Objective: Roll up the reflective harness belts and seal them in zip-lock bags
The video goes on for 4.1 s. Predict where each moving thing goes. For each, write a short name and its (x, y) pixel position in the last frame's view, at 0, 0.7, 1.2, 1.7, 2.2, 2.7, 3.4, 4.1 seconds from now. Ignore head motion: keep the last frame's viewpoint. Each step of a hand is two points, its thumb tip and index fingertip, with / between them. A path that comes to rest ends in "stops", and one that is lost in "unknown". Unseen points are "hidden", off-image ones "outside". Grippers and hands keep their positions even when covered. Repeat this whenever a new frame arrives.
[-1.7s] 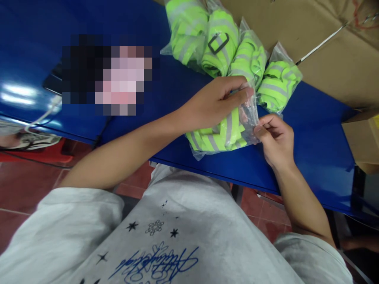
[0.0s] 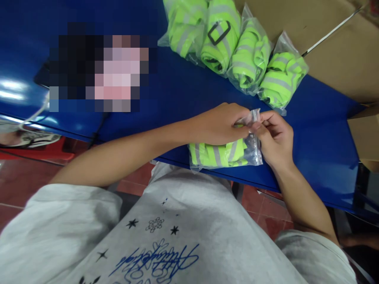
zip-lock bag with rolled neon reflective harness: (224, 145) (219, 150) stops
left hand: (247, 131)/(241, 137) (250, 133)/(238, 140) (256, 128)/(241, 144) (252, 129)/(242, 144) (252, 130)/(241, 143) (252, 131)/(242, 143) (251, 130)/(247, 142) (252, 134)/(245, 141)

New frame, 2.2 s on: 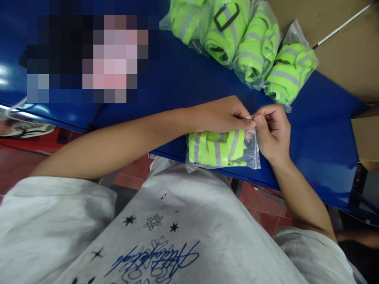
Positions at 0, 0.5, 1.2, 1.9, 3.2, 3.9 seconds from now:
zip-lock bag with rolled neon reflective harness: (221, 145) (221, 145) (221, 146) (221, 147) (317, 95) (329, 99)
left hand: (257, 127)/(244, 139) (257, 128)/(246, 140) (255, 126)/(251, 139) (256, 131)/(249, 137) (206, 30)/(209, 10) outside
right hand: (255, 116)/(255, 120) (253, 117)/(254, 120) (254, 118)/(255, 121) (257, 116)/(257, 122) (339, 86)/(352, 75) (253, 103)/(255, 87)

